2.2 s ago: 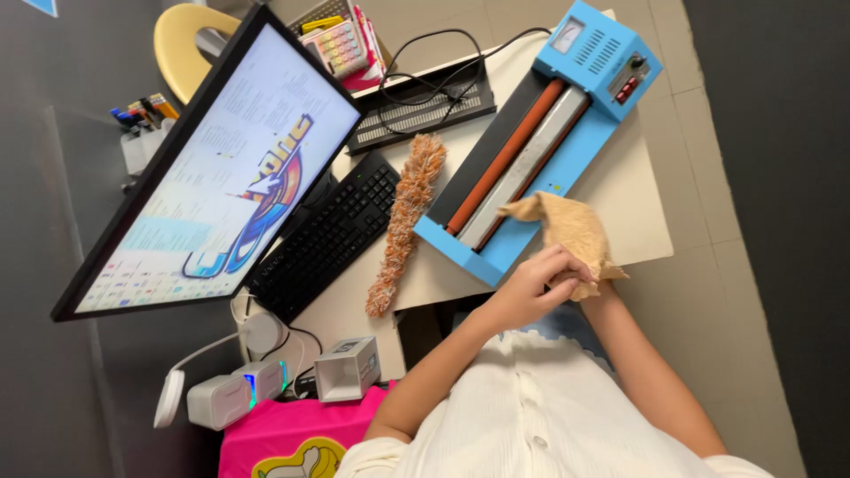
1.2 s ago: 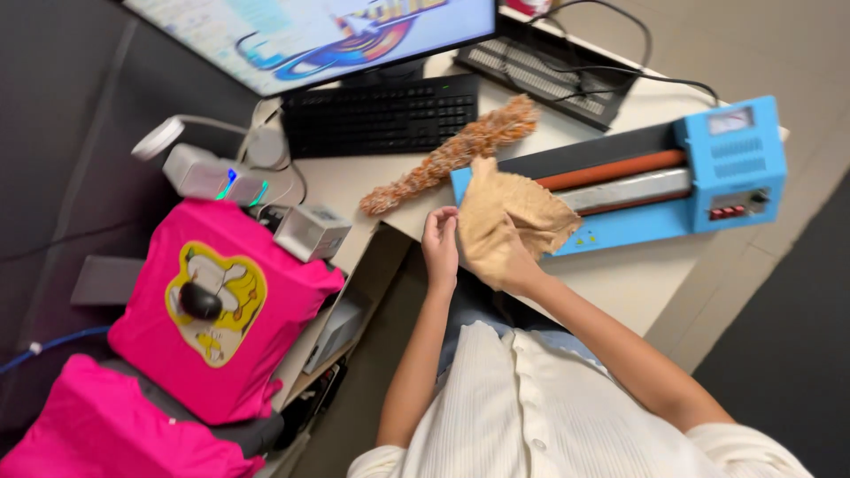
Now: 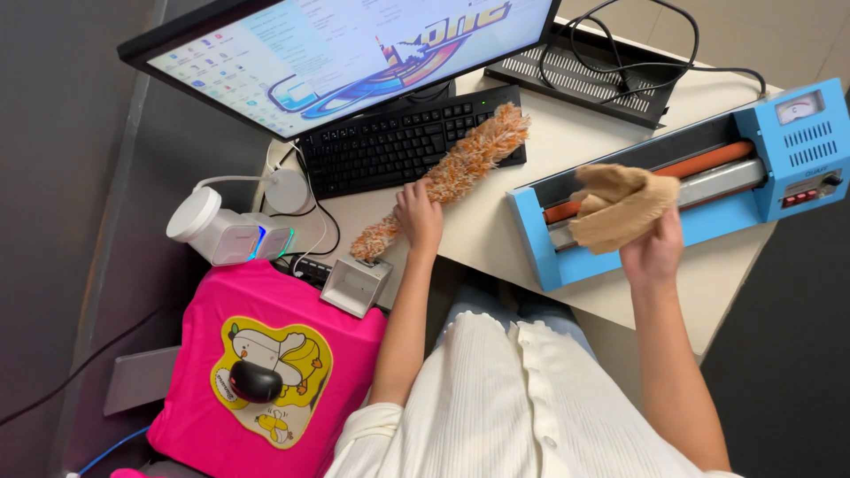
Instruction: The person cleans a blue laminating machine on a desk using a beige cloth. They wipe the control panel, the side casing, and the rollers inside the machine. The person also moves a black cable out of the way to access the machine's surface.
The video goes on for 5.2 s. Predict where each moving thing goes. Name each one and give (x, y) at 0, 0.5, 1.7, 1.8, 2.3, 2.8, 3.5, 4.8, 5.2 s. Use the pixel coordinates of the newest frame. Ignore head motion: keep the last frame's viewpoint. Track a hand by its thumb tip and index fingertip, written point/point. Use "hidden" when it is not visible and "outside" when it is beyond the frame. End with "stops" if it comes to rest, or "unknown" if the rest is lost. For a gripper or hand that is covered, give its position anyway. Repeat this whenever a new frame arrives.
beige cloth: (620, 206) (523, 167) (507, 185) (522, 178) (500, 186) (542, 177) (540, 172) (714, 112) (777, 126)
orange fluffy duster: (445, 179) (394, 204) stops
left hand: (434, 201)/(429, 181) (448, 186)/(444, 168) (513, 192)/(517, 200) (530, 187)/(535, 194) (502, 193)/(483, 208) (611, 177)/(611, 180) (608, 172)/(606, 176) (644, 143)/(644, 138) (659, 144)/(661, 142)
right hand: (671, 199)/(651, 177) (559, 149)/(533, 129) (556, 153)/(547, 153) (552, 154)/(545, 153) (585, 144)/(576, 143) (615, 134)/(607, 131) (622, 138)/(626, 129) (662, 140)/(671, 135) (703, 141)/(708, 142)

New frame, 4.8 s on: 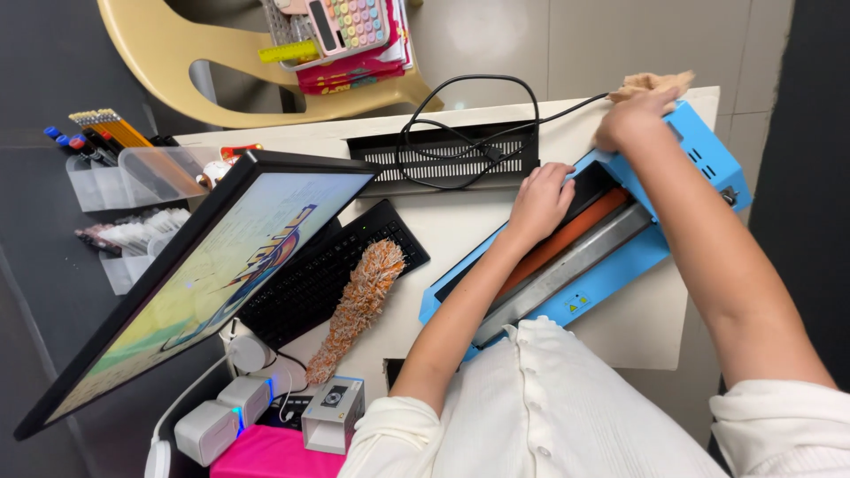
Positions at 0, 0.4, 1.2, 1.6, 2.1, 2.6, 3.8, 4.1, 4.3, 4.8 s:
beige cloth: (653, 86) (728, 88) (701, 237) (651, 315) (811, 323) outside outside outside outside (783, 101)
black power cable: (485, 135) (485, 135) (485, 135) (485, 135) (485, 135) (485, 135) (588, 122) (575, 142) (573, 154) (574, 161)
left hand: (573, 184)/(573, 174) (589, 182)/(592, 174) (582, 261)/(584, 248) (589, 314)/(591, 301) (730, 305)/(728, 292) (840, 273)/(835, 260) (790, 89)/(749, 87) (739, 111)/(718, 109) (726, 116)/(706, 117) (707, 128)/(693, 131)
right hand: (606, 139)/(617, 122) (648, 132)/(658, 123) (719, 242)/(728, 225) (677, 321)/(673, 302) (849, 323)/(846, 306) outside outside (848, 54)/(838, 74) (825, 58)/(822, 78) (755, 94)/(749, 105)

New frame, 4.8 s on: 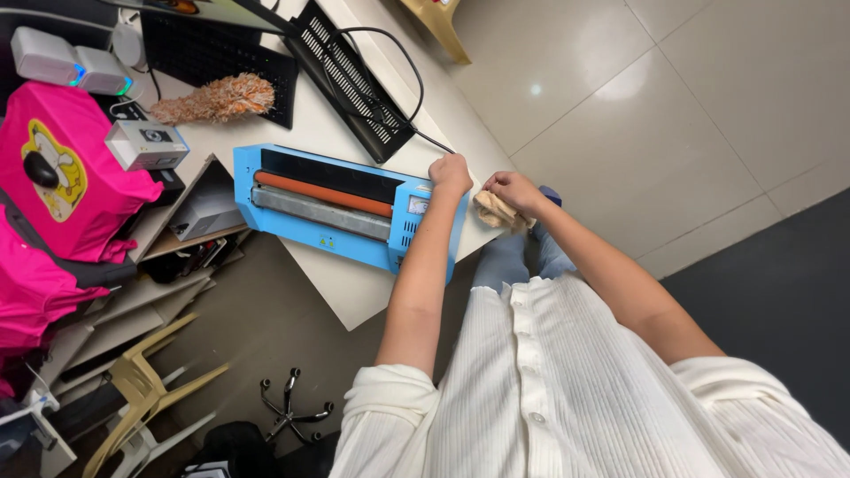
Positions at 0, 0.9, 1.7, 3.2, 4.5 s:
beige cloth: (495, 210) (477, 214) (470, 210) (409, 221) (389, 232)
black power cable: (382, 104) (375, 136) (366, 143) (317, 143) (317, 143)
left hand: (462, 180)/(459, 174) (449, 196)/(444, 192) (450, 195)/(447, 199) (367, 246)/(369, 234) (359, 270)/(354, 254)
right hand: (490, 188)/(484, 191) (459, 203)/(461, 196) (456, 193)/(457, 187) (405, 252)/(385, 234) (381, 267)/(363, 241)

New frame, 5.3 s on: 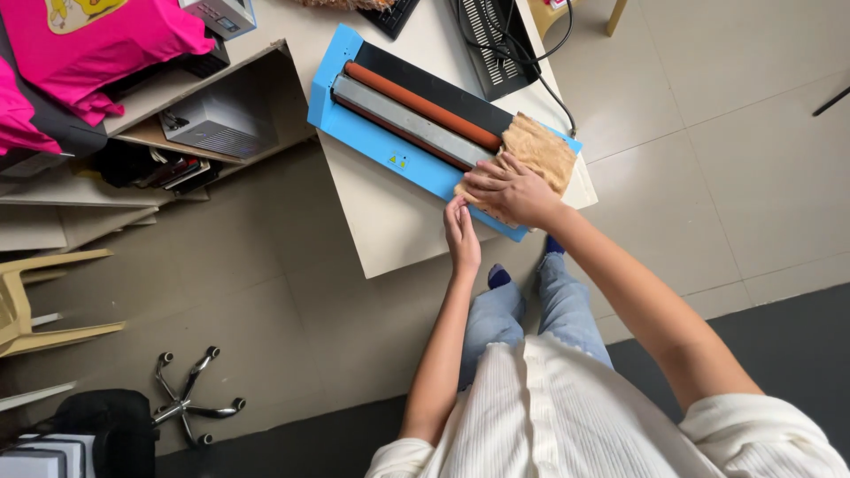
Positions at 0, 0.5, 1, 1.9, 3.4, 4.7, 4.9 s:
beige cloth: (531, 157) (545, 207) (569, 159) (502, 238) (536, 233) (510, 189) (515, 204)
left hand: (462, 208)/(463, 196) (498, 219)/(489, 205) (493, 228)/(480, 214) (491, 230)/(505, 224) (503, 239)/(518, 230) (503, 221)/(473, 198) (502, 220)/(474, 198)
right hand: (484, 207)/(468, 189) (536, 234)/(530, 204) (572, 163)/(593, 140) (538, 258)/(526, 239) (517, 248)/(511, 218) (514, 203)/(501, 184) (515, 221)/(509, 203)

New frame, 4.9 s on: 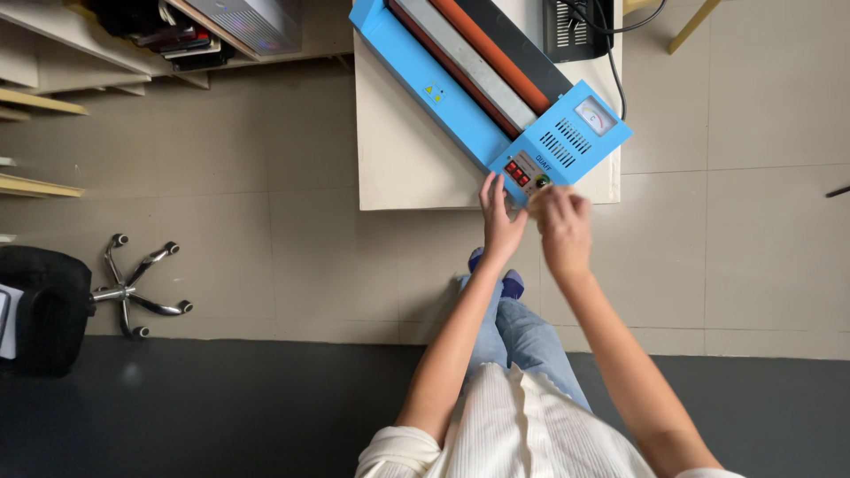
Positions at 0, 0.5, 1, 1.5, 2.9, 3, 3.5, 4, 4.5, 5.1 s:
beige cloth: (547, 199) (534, 197) (548, 175) (517, 185) (467, 199) (484, 184) (514, 172) (516, 169) (523, 157) (466, 191)
left hand: (528, 206)/(501, 173) (501, 199)/(497, 181) (499, 201)/(495, 183) (474, 194)/(479, 181) (463, 215)/(461, 197) (488, 224)/(488, 184) (498, 205)/(519, 200) (491, 205)/(518, 199) (507, 191)/(520, 175) (458, 204)/(468, 204)
right hand: (542, 219)/(540, 196) (536, 221)/(526, 199) (518, 208)/(512, 186) (503, 206)/(490, 188) (471, 258)/(488, 234) (474, 252)/(493, 233) (482, 250)/(497, 239) (469, 223)/(478, 215) (473, 215)/(502, 187) (429, 224)/(454, 201)

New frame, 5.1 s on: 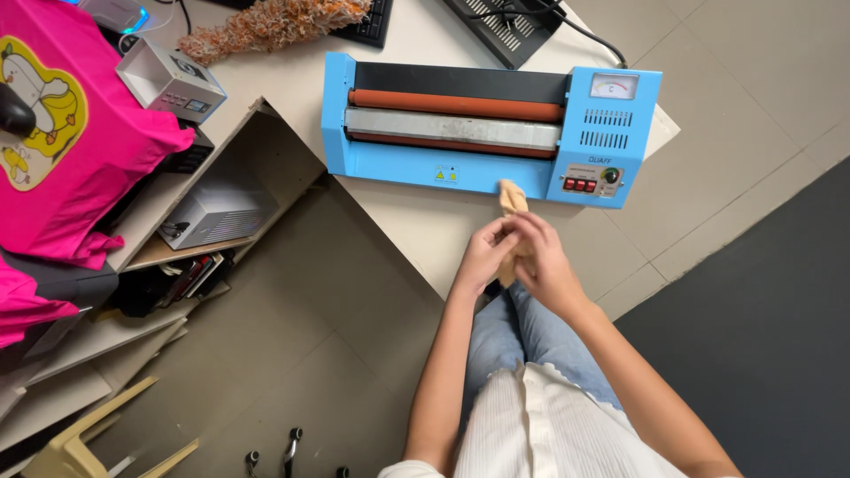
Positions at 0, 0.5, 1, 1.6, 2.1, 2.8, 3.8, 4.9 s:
beige cloth: (511, 212) (522, 183) (459, 188) (422, 179) (393, 178) (367, 163) (373, 100) (464, 256)
left hand: (517, 232)/(523, 224) (503, 219)/(494, 198) (434, 219)/(433, 207) (363, 193)/(339, 174) (365, 196)/(347, 175) (336, 199)/(352, 185) (346, 196)/(357, 186) (441, 273)/(457, 276)
right hand: (520, 261)/(516, 219) (506, 226)/(504, 195) (443, 214)/(431, 194) (415, 207)/(408, 188) (377, 190)/(372, 171) (346, 204)/(330, 175) (366, 158)/(362, 121) (464, 290)/(450, 270)

